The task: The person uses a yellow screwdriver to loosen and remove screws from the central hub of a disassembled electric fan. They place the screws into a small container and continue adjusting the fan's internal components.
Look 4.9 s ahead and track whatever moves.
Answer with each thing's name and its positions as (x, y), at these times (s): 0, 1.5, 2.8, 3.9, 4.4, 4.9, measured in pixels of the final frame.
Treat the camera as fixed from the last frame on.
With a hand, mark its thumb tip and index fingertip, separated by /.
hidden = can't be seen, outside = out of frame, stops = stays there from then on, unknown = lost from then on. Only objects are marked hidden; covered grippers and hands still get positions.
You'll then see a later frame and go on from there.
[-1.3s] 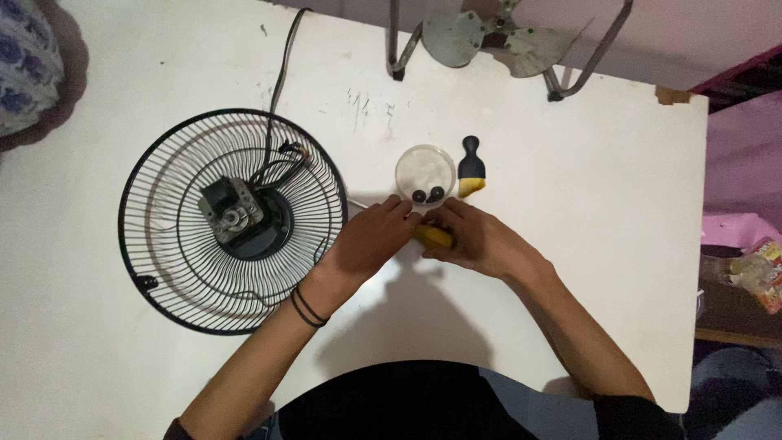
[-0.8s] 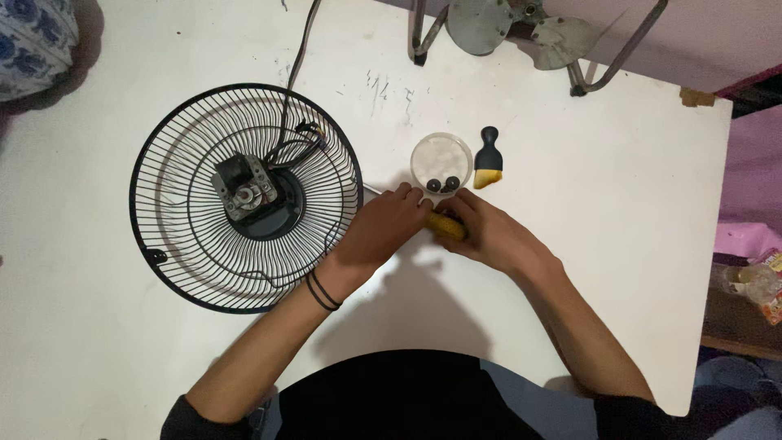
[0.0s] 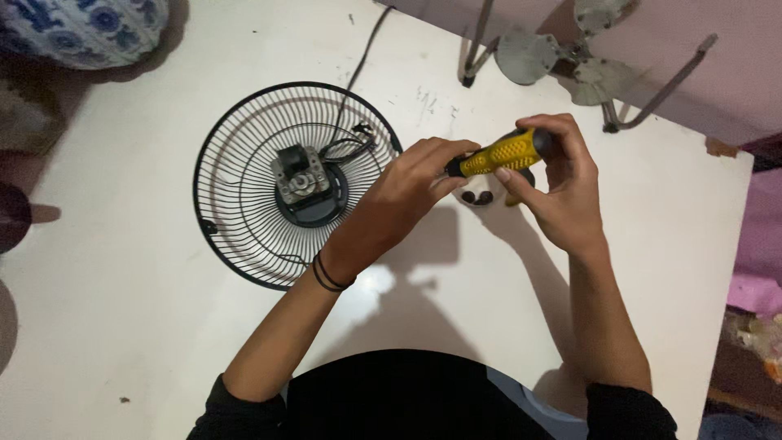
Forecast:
yellow and black screwdriver: (479, 163) (298, 104) (300, 111) (300, 107) (303, 109) (294, 124)
left hand: (467, 188)/(473, 146) (301, 172)/(304, 153) (307, 194)/(298, 184) (311, 201)/(302, 184) (312, 196)/(316, 167) (312, 194)/(313, 168)
right hand: (498, 174)/(520, 124) (294, 110)/(287, 49) (303, 122)/(278, 62) (303, 122)/(271, 54) (311, 124)/(276, 50) (316, 143)/(264, 80)

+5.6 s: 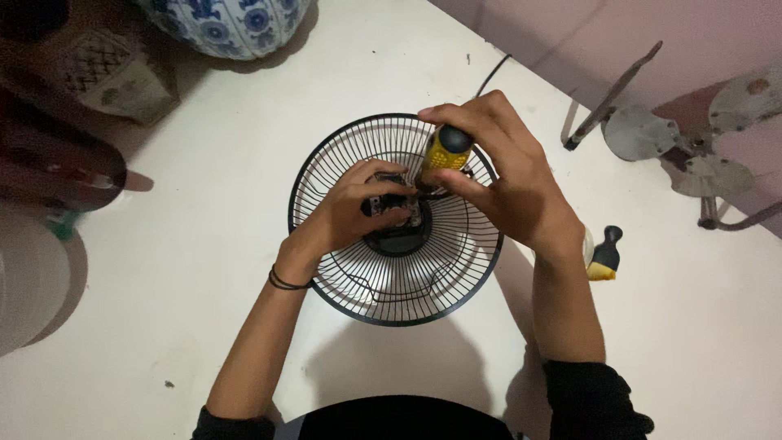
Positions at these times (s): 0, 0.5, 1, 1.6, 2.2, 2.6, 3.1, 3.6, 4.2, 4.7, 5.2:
yellow and black screwdriver: (441, 161) (432, 164) (427, 163) (425, 160) (423, 157) (423, 155) (421, 156) (417, 153) (420, 156) stops
right hand: (425, 181)/(426, 115) (407, 182)/(439, 122) (407, 186)/(427, 125) (411, 188)/(432, 125) (415, 187)/(421, 125) (413, 175)/(421, 118) (406, 168)/(417, 110) (419, 164)/(417, 110) (406, 175)/(415, 119) (407, 170)/(418, 120) (425, 168)/(421, 119)

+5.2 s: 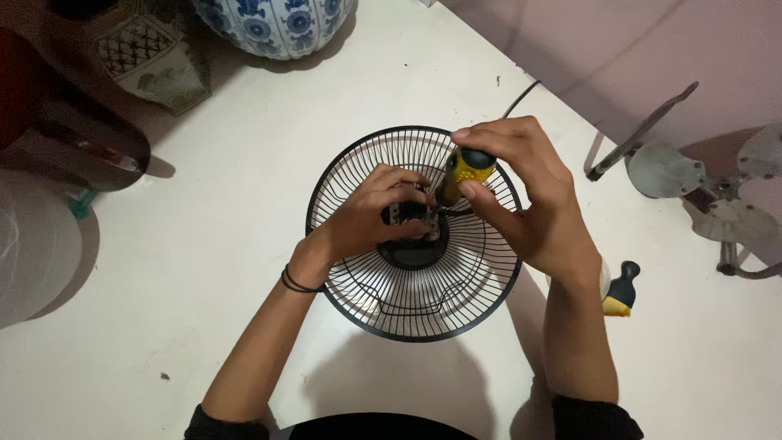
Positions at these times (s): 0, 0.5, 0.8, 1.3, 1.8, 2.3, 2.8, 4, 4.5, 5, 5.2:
right hand: (459, 187)/(464, 140) (472, 182)/(461, 144) (455, 189)/(465, 146) (452, 183)/(465, 141) (452, 187)/(461, 147) (472, 179)/(462, 142) (470, 177)/(467, 139) (450, 191)/(468, 147) (443, 192)/(465, 148) (471, 186)/(472, 147) (457, 181)/(467, 143)

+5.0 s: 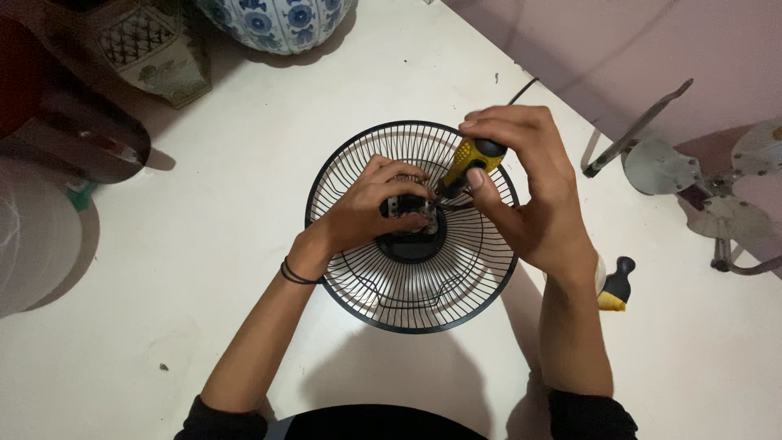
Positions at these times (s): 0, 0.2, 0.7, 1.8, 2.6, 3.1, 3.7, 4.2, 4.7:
right hand: (473, 175)/(474, 135) (459, 171)/(470, 130) (457, 170)/(460, 131) (477, 160)/(474, 132) (470, 168)/(472, 131) (476, 167)/(475, 129) (466, 160)/(468, 122) (446, 170)/(468, 124) (471, 163)/(473, 121)

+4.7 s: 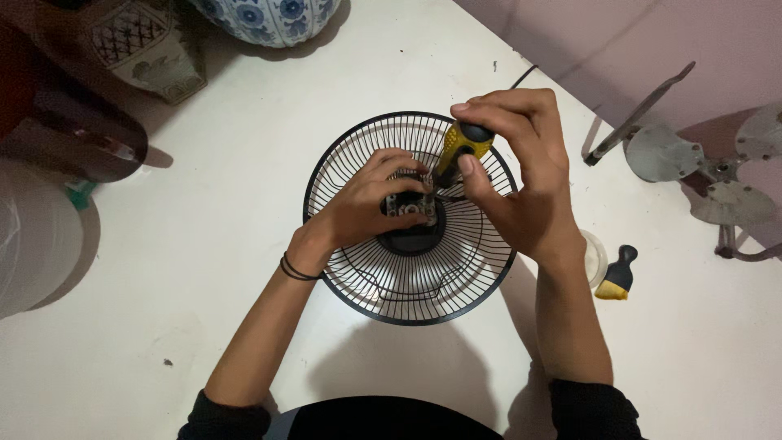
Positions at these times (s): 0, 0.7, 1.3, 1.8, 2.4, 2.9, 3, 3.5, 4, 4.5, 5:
left hand: (420, 228)/(425, 200) (428, 213)/(425, 189) stops
right hand: (465, 156)/(465, 113) (445, 167)/(462, 124) (436, 174)/(460, 124) (455, 158)/(457, 119) (451, 163)/(458, 119) (445, 163)/(460, 124) (449, 160)/(458, 117) (440, 161)/(454, 117) (459, 160)/(456, 113) (450, 161)/(454, 121) (463, 155)/(455, 116)

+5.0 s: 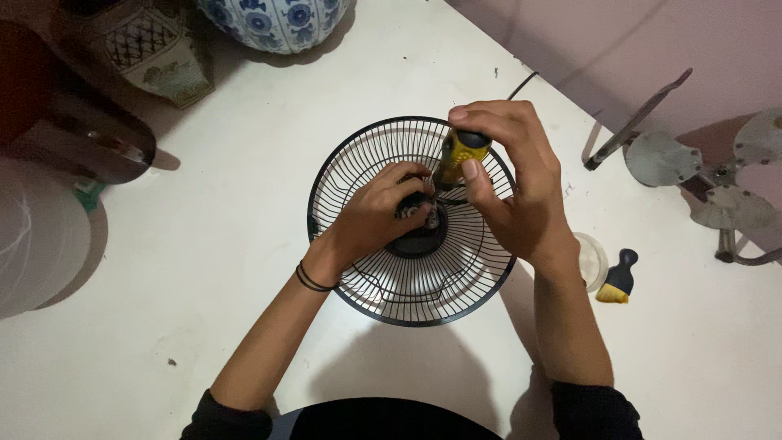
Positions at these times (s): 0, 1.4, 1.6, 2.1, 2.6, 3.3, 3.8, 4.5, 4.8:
right hand: (468, 158)/(462, 120) (449, 167)/(455, 130) (445, 168)/(450, 130) (442, 166)/(457, 126) (453, 162)/(450, 124) (442, 164)/(452, 119) (441, 169)/(449, 125) (449, 166)/(451, 120) (462, 166)/(454, 122)

